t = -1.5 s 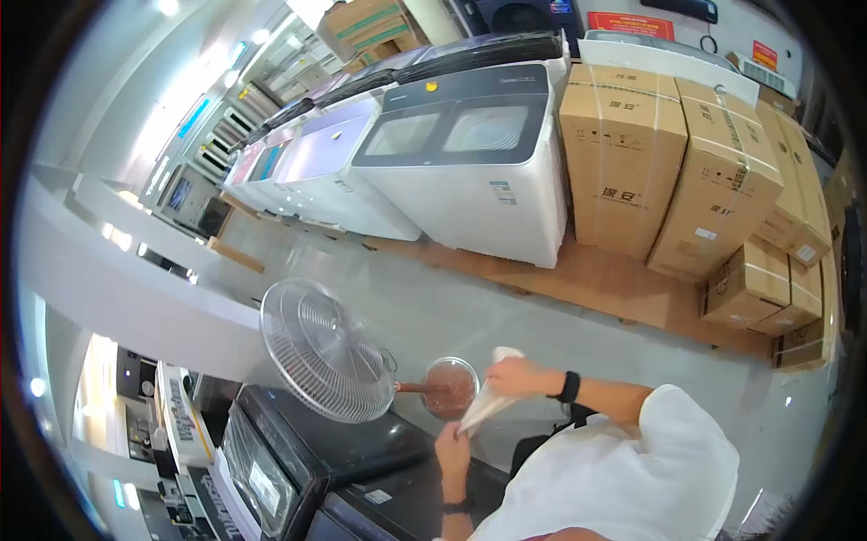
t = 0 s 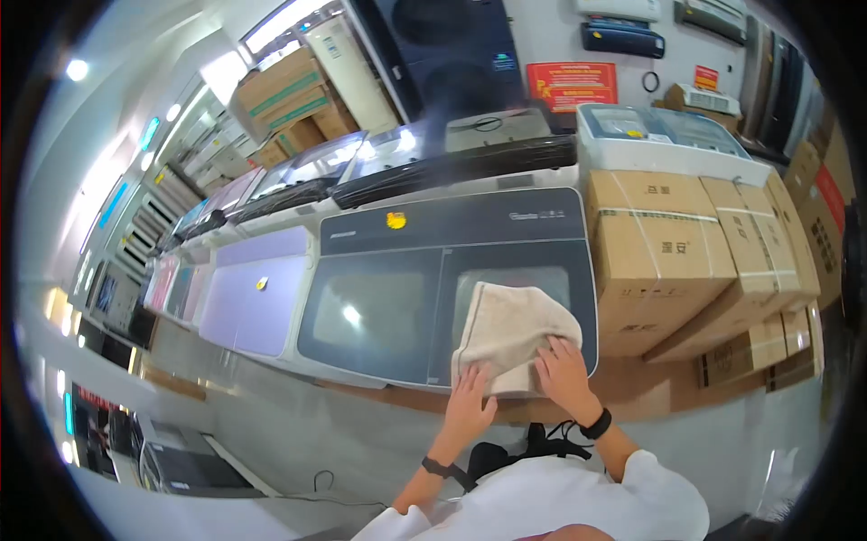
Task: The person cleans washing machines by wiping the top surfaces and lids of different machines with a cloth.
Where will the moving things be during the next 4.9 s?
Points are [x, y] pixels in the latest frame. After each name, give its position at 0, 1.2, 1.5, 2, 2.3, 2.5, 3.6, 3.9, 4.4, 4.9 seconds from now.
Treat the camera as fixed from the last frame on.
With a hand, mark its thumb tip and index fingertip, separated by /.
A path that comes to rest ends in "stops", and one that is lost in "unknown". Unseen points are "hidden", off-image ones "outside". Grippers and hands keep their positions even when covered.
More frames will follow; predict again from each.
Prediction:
beige cleaning cloth: [512, 334] [468, 347] [471, 337] [477, 339] [467, 354] [468, 348] [462, 345] [454, 334] [389, 334] [396, 335]
left hand: [492, 399]/[486, 370] [443, 374]/[436, 351] [467, 347]/[459, 319] [472, 353]/[459, 321] [459, 379]/[446, 347] [459, 366]/[446, 334] [448, 366]/[434, 338] [452, 352]/[436, 324] [381, 347]/[361, 327] [386, 348]/[369, 325]
right hand: [538, 365]/[542, 352] [498, 372]/[495, 362] [485, 364]/[478, 347] [498, 363]/[489, 347] [497, 392]/[493, 369] [501, 374]/[500, 350] [492, 379]/[487, 355] [466, 366]/[468, 342] [413, 360]/[408, 334] [435, 361]/[432, 334]

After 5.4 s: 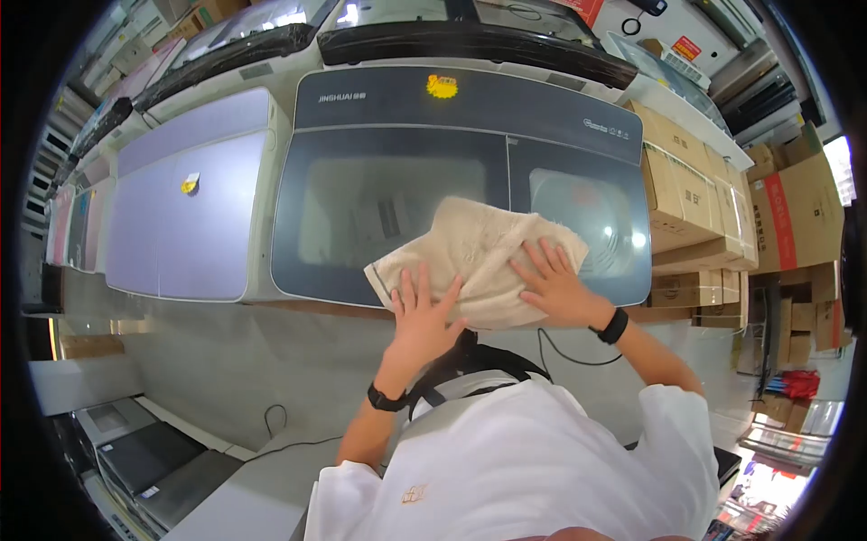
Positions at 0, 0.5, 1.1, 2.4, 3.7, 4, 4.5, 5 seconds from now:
beige cleaning cloth: [477, 261] [494, 208] [534, 150] [375, 243] [381, 189] [378, 152] [397, 250] [402, 265]
large dark gray washing machine lid with window: [393, 210] [393, 210] [393, 210] [393, 210] [399, 150] [389, 98] [400, 173] [401, 195]
left hand: [462, 322]/[460, 278] [475, 234]/[469, 199] [527, 159]/[506, 138] [358, 279]/[346, 239] [304, 178]/[294, 158] [310, 139]/[296, 120] [321, 270]/[333, 258] [340, 295]/[353, 286]
right hand: [524, 298]/[514, 264] [527, 226]/[523, 192] [567, 165]/[563, 136] [399, 307]/[384, 268] [463, 197]/[474, 177] [464, 154]/[475, 135] [462, 281]/[450, 260] [452, 304]/[442, 287]

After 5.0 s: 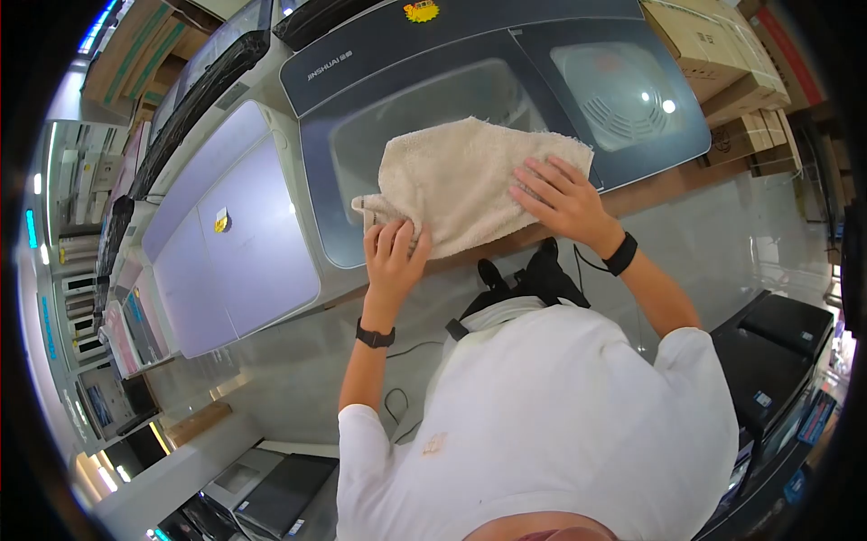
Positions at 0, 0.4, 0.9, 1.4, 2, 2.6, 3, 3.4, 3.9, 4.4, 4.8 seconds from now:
beige cleaning cloth: [467, 183] [468, 189] [463, 161] [511, 155] [592, 106] [619, 101] [606, 94] [581, 129] [496, 166] [370, 229] [461, 203]
large dark gray washing machine lid with window: [433, 122] [427, 141] stops
left hand: [417, 242]/[426, 225] [428, 247]/[433, 236] [456, 207]/[439, 176] [521, 203]/[493, 157] [610, 146]/[582, 99] [630, 138]/[609, 91] [593, 124]/[576, 87] [575, 160]/[555, 120] [500, 203]/[470, 173] [359, 257]/[350, 250] [493, 241]/[447, 226]
right hand: [535, 202]/[518, 187] [533, 211]/[514, 197] [498, 181]/[491, 151] [545, 166]/[535, 133] [626, 131]/[617, 104] [653, 119]/[644, 89] [648, 97]/[635, 65] [635, 163]/[610, 136] [555, 212]/[528, 186] [405, 264]/[370, 249] [537, 221]/[509, 198]

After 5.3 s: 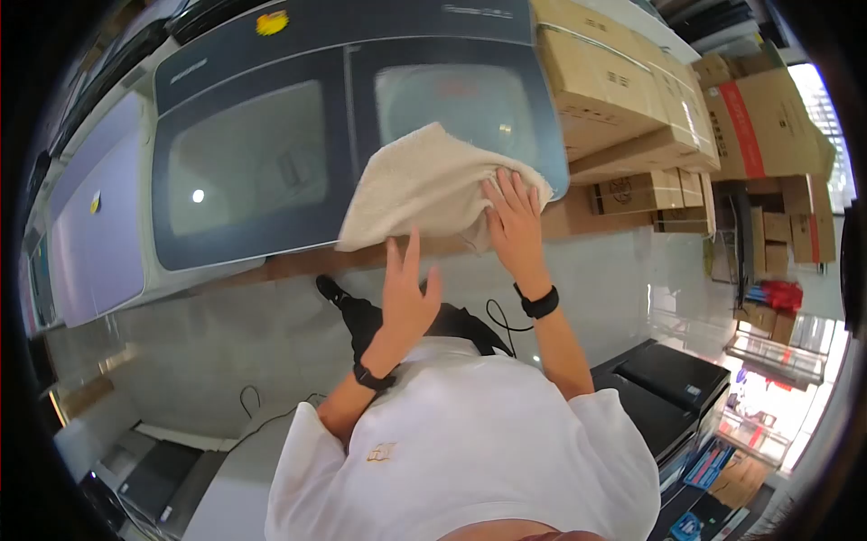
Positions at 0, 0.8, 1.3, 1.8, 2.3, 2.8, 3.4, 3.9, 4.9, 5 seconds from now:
beige cleaning cloth: [436, 189] [283, 221] [133, 264] [118, 274] [108, 283] [99, 280] [89, 272] [76, 288] [63, 297] [63, 292]
left hand: [437, 274]/[414, 229] [267, 261]/[249, 245] [116, 293]/[113, 285] [114, 274]/[101, 265] [103, 301]/[93, 281] [92, 298]/[83, 276] [82, 283]/[79, 259] [73, 298]/[68, 279] [63, 310]/[57, 295] [63, 307]/[57, 292]
right hand: [493, 211]/[489, 182] [340, 247]/[322, 223] [162, 271]/[151, 260] [128, 258]/[116, 254] [128, 272]/[121, 251] [120, 285]/[115, 259] [101, 276]/[100, 252] [82, 291]/[81, 271] [70, 304]/[64, 294] [69, 292]/[63, 283]

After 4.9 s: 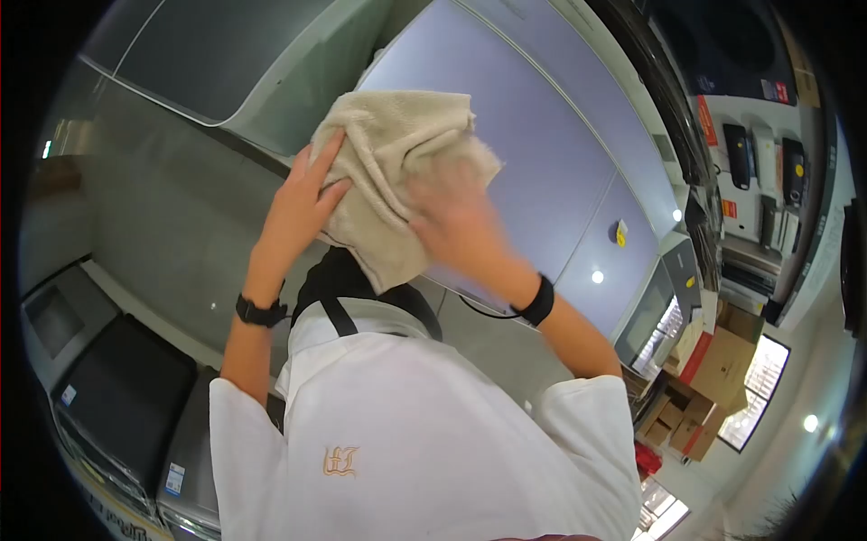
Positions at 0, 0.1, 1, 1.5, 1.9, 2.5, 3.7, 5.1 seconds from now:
beige cleaning cloth: [396, 176] [401, 164] [510, 57] [542, 78] [587, 119] [637, 194] [570, 273] [369, 154]
left hand: [348, 183]/[343, 125] [349, 175]/[346, 113] [481, 39]/[502, 8] [523, 81]/[553, 61] [561, 122]/[590, 105] [639, 205]/[636, 190] [557, 263]/[578, 239] [325, 180]/[328, 157]
right hand: [417, 218]/[408, 177] [424, 190]/[417, 150] [540, 89]/[564, 67] [558, 116]/[583, 96] [588, 138]/[613, 125] [641, 229]/[657, 227] [567, 287]/[590, 282] [352, 228]/[378, 186]

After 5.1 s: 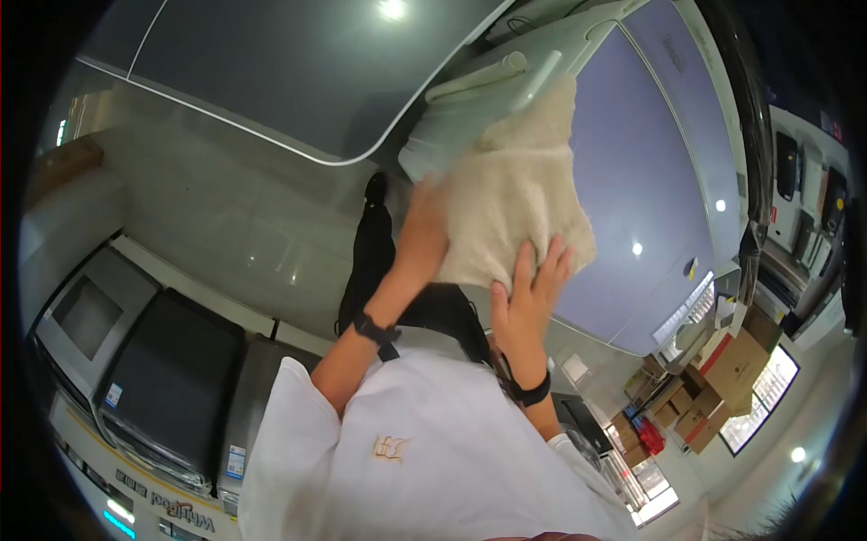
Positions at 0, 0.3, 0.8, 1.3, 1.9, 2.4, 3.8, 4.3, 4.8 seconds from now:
beige cleaning cloth: [512, 196] [530, 161] [550, 231] [615, 294] [653, 338] [662, 329] [671, 331] [678, 351] [673, 349]
left hand: [457, 216]/[456, 184] [510, 162]/[522, 136] [520, 262]/[530, 230] [605, 306]/[609, 281] [636, 359]/[640, 343] [646, 347]/[651, 336] [649, 346]/[655, 334] [662, 358]/[668, 346] [660, 362]/[670, 350]
right hand: [494, 280]/[524, 240] [508, 216]/[542, 175] [560, 286]/[580, 259] [621, 314]/[636, 300] [657, 341]/[667, 335] [666, 330]/[673, 325] [669, 346]/[665, 339] [678, 364]/[687, 359] [673, 384]/[677, 378]

